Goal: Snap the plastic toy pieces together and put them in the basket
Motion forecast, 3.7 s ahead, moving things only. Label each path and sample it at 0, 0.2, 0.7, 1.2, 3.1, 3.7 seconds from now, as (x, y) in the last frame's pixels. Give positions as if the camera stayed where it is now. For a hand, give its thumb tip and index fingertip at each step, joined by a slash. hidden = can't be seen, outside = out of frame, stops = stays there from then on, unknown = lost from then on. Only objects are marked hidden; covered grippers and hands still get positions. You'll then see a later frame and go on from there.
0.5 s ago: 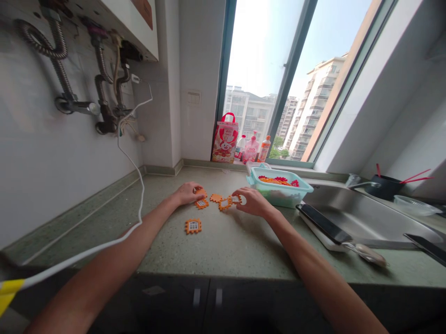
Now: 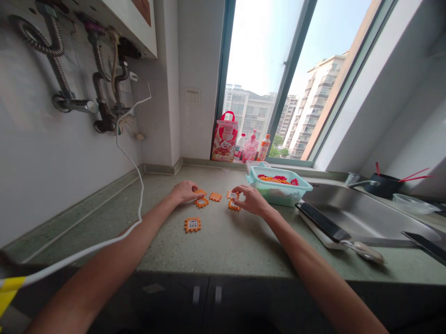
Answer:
small orange toy square: (200, 192) (199, 192) (197, 191) (197, 188) (215, 196) (217, 190)
orange hollow toy frame: (234, 206) (234, 205) (229, 191) (219, 194) (273, 169) hidden
small orange and white toy insert: (232, 195) (236, 203) (230, 191) (221, 194) (273, 169) hidden
left hand: (204, 195)/(198, 192) (202, 195)/(197, 192) (197, 191)/(199, 189) (198, 193)/(197, 181) (218, 202)/(220, 196) (216, 196)/(219, 188)
right hand: (234, 200)/(232, 196) (235, 209)/(235, 205) (229, 196)/(229, 190) (217, 200)/(217, 196) (271, 169)/(276, 168) (303, 206)/(316, 197)

